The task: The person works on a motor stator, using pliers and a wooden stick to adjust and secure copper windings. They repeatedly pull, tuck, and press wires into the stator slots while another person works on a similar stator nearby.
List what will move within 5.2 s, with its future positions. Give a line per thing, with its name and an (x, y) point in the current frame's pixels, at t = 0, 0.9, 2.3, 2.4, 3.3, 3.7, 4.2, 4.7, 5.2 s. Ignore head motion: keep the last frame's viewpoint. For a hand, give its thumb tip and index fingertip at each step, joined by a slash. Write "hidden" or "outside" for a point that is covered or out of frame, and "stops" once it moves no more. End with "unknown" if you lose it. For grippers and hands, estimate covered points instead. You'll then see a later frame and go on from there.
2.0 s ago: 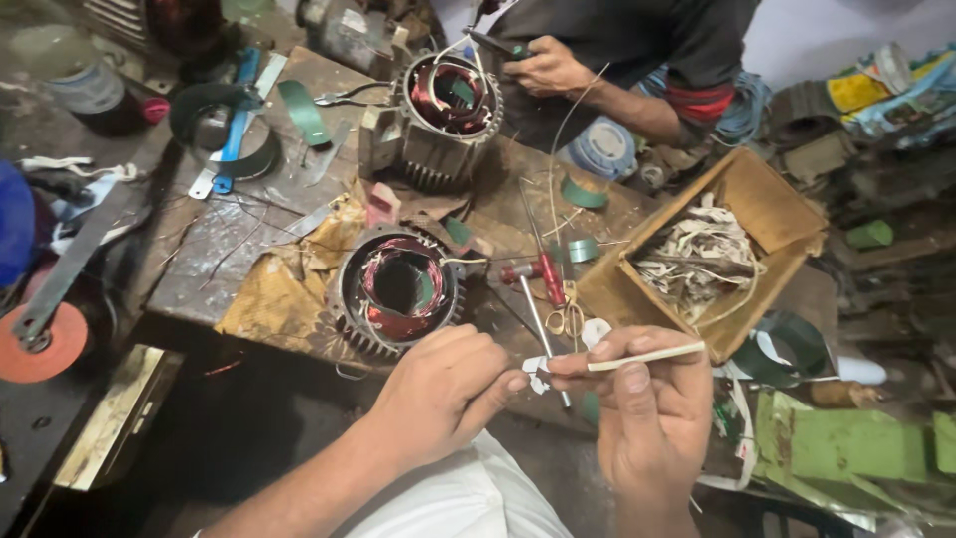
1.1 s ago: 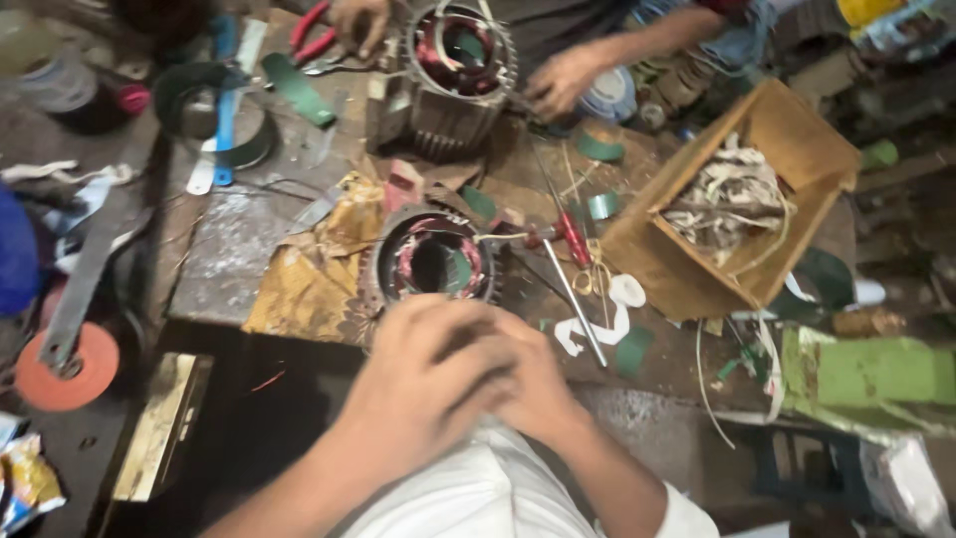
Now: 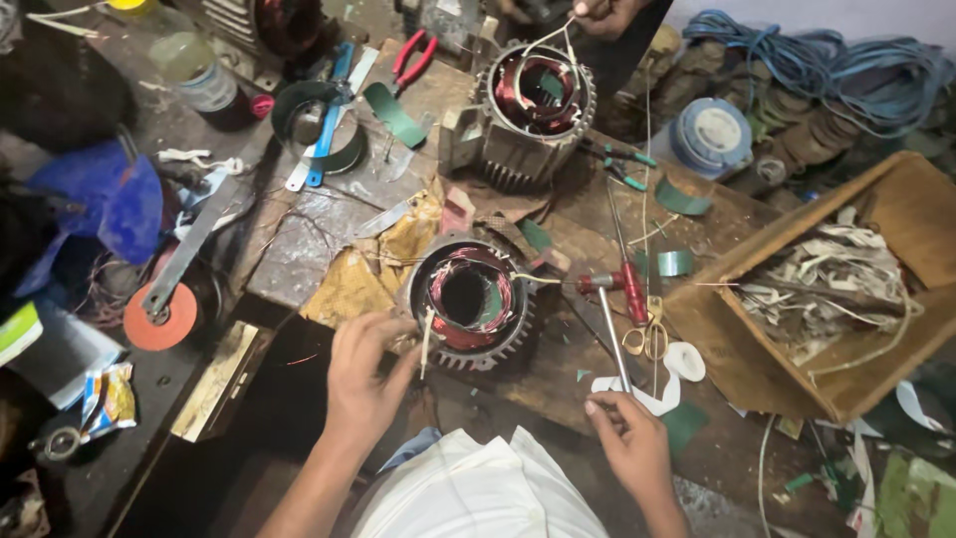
dark flat scraping blade: (353, 196) (340, 138) hidden hidden (428, 461) (427, 435) (426, 401) (417, 416) (423, 377)
thin copper lead wire: (417, 389) hidden hidden hidden (400, 492) (382, 481) (385, 467) (393, 440) (375, 455)
left hand: (416, 347)/(404, 329) (371, 137)/(341, 112) outside/(523, 527) outside/(556, 513) outside/(383, 536) outside/(369, 525) (362, 537)/(373, 516) (385, 497)/(386, 491) (349, 526)/(357, 488)
right hand: (590, 408)/(591, 398) (519, 404)/(527, 395) (531, 468)/(508, 439) (558, 456)/(542, 437) (444, 506)/(445, 496) (449, 455)/(463, 445) (417, 470)/(428, 461) (410, 479)/(424, 471) (408, 454)/(419, 442)

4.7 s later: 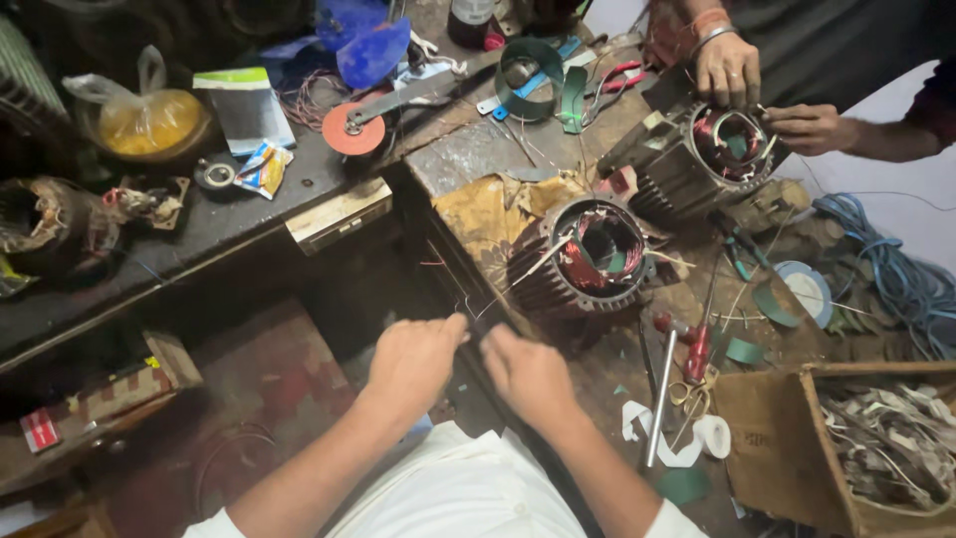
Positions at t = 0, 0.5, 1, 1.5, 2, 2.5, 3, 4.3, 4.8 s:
dark flat scraping blade: (475, 327) (493, 298) (500, 300) (488, 305) (483, 298) (485, 295) (477, 308) (504, 286) (478, 303)
thin copper lead wire: (490, 303) (481, 299) (485, 306) (482, 291) stops
left hand: (459, 341)/(460, 339) (428, 339)/(452, 314) (441, 342)/(451, 328) (430, 330)/(457, 304) (431, 327)/(449, 311) (438, 324)/(455, 305) (435, 331)/(455, 315) (435, 333)/(451, 317) (430, 327)/(456, 300)
right hand: (495, 334)/(504, 337) (498, 319)/(509, 317) (498, 325)/(505, 321) (495, 321)/(506, 326) (489, 322)/(500, 323) (508, 316)/(513, 308) (497, 321)/(504, 317) (500, 322)/(506, 314) (490, 324)/(497, 306)

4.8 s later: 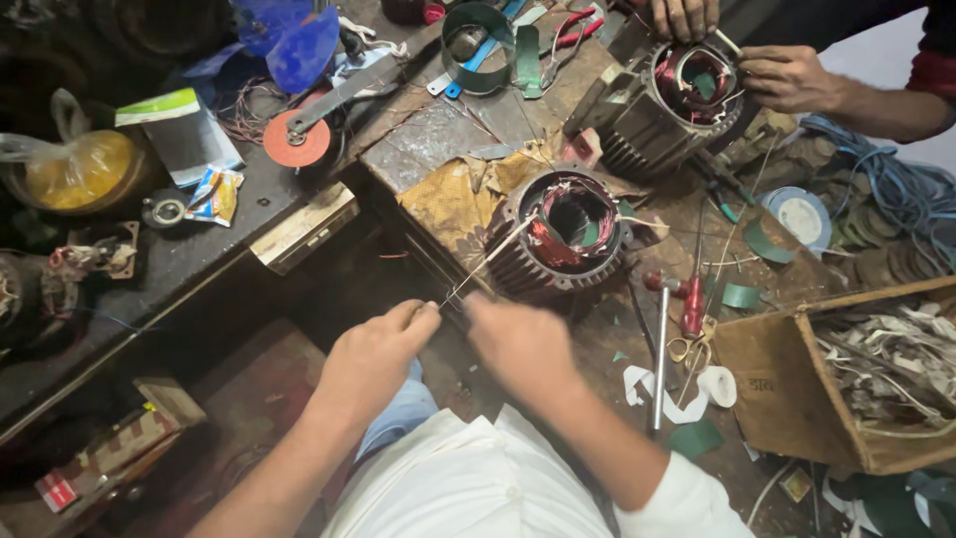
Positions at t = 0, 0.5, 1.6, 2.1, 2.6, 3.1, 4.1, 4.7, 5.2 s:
dark flat scraping blade: (459, 305) (446, 319) (451, 320) (481, 274) (463, 296) (446, 318) (482, 274) (479, 284) (466, 308)
thin copper lead wire: (460, 287) (460, 289) (461, 293) (454, 288) (465, 315) (452, 291) (451, 282) (458, 280) (465, 302)
left hand: (412, 339)/(433, 308) (409, 345)/(423, 326) (428, 339)/(428, 331) (406, 343)/(427, 312) (443, 333)/(448, 328) (411, 339)/(422, 320) (420, 334)/(426, 318) (415, 326)/(425, 306) (447, 317)/(441, 323)

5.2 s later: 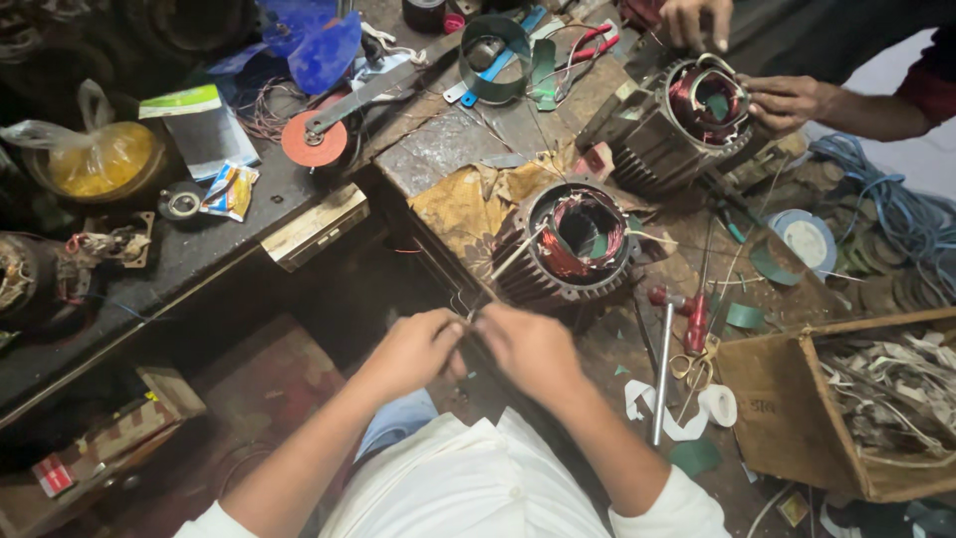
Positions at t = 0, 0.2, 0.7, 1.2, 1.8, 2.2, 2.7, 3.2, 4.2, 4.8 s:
finned motor stator with copper windings: (569, 242) (569, 242) (569, 242) (565, 241) (557, 194) (541, 212) (562, 227) stops
dark flat scraping blade: (472, 317) (495, 318) (552, 319) (668, 252) (586, 280) (564, 288) (640, 317) (609, 326) (546, 344) (570, 320)
thin copper lead wire: (472, 311) (464, 292) (484, 291) (458, 19) (458, 19) (458, 19) (458, 19) hidden hidden hidden
thin copper lead wire with cream sleeve: (672, 244) (672, 244) (672, 244) (672, 244) (597, 208) (561, 207) (609, 189) (605, 300) (574, 344) (577, 341)
left hand: (453, 325)/(447, 330) (438, 322)/(444, 311) (460, 367)/(466, 335) (542, 286)/(490, 229) (532, 120)/(543, 103) (517, 126)/(519, 113) (567, 266)/(584, 245) (516, 315)/(529, 322) (520, 372)/(523, 366) (513, 367)/(529, 350)
right hand: (484, 322)/(494, 319) (500, 307)/(509, 314) (549, 332)/(547, 320) (662, 244)/(667, 236) (577, 287)/(592, 278) (545, 291)/(569, 276) (628, 324)/(640, 319) (575, 338)/(583, 331) (546, 360)/(550, 350) (567, 353)/(572, 333)

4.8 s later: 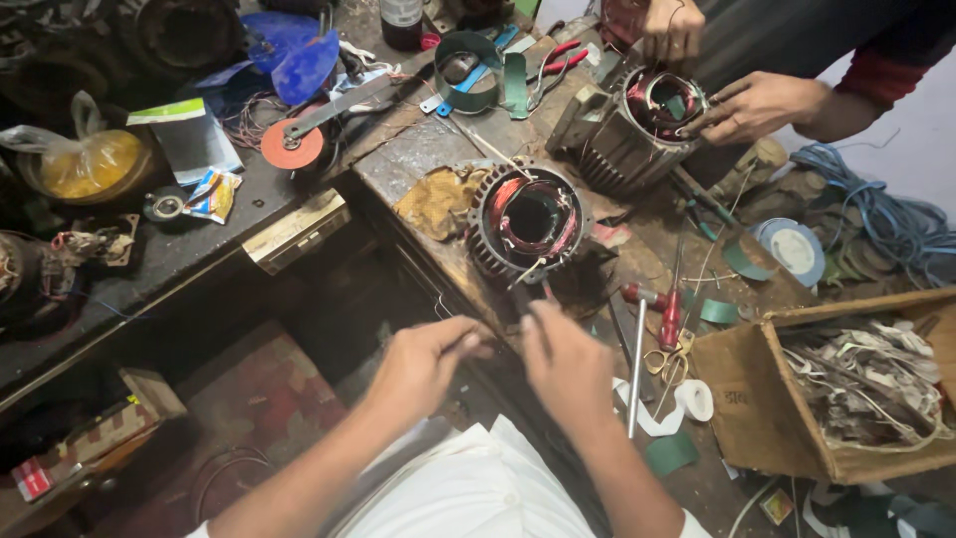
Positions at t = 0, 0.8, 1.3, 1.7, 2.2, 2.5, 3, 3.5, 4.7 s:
dark flat scraping blade: (521, 299) (487, 319) (485, 311) (489, 321) (535, 286) (502, 307) (506, 304) (468, 328) (505, 303)
left hand: (465, 346)/(484, 331) (442, 359)/(447, 351) (437, 364)/(453, 340) (443, 357)/(453, 338) (465, 360)/(472, 342) (433, 356)/(448, 334) (438, 353)/(445, 340) (427, 349)/(444, 327) (428, 357)/(446, 337)
right hand: (519, 332)/(524, 313) (496, 348)/(499, 336) (504, 341)/(503, 322) (504, 343)/(506, 329) (525, 326)/(528, 312) (497, 337)/(505, 331) stops

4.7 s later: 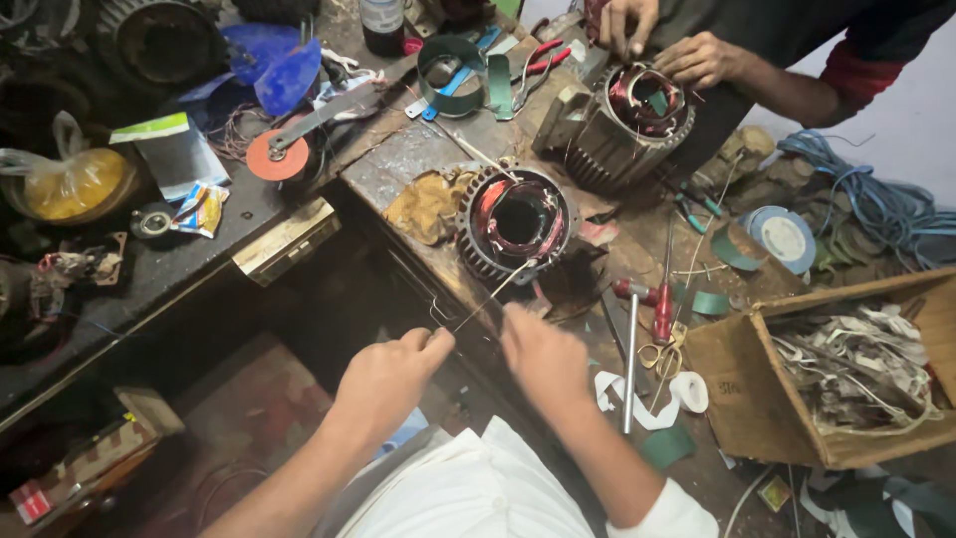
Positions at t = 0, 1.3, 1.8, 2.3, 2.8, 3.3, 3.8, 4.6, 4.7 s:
dark flat scraping blade: (496, 306) (452, 341) (516, 283) (483, 311) (453, 335) (491, 297) (490, 296) (459, 339) (489, 304)
thin copper lead wire with cream sleeve: (487, 299) (477, 300) (469, 293) (479, 298) (487, 301) (483, 290) stops
left hand: (421, 364)/(439, 342) (423, 357)/(428, 343) (447, 361)/(451, 343) (430, 363)/(435, 347) (448, 351)/(447, 346) (424, 351)/(435, 330) (436, 358)/(440, 339) stops
right hand: (490, 342)/(497, 336) (472, 341)/(478, 332) (504, 318)/(509, 307) (477, 339)/(483, 332) (475, 345)/(483, 340) (486, 330)/(493, 324) (478, 333)/(492, 334) stops

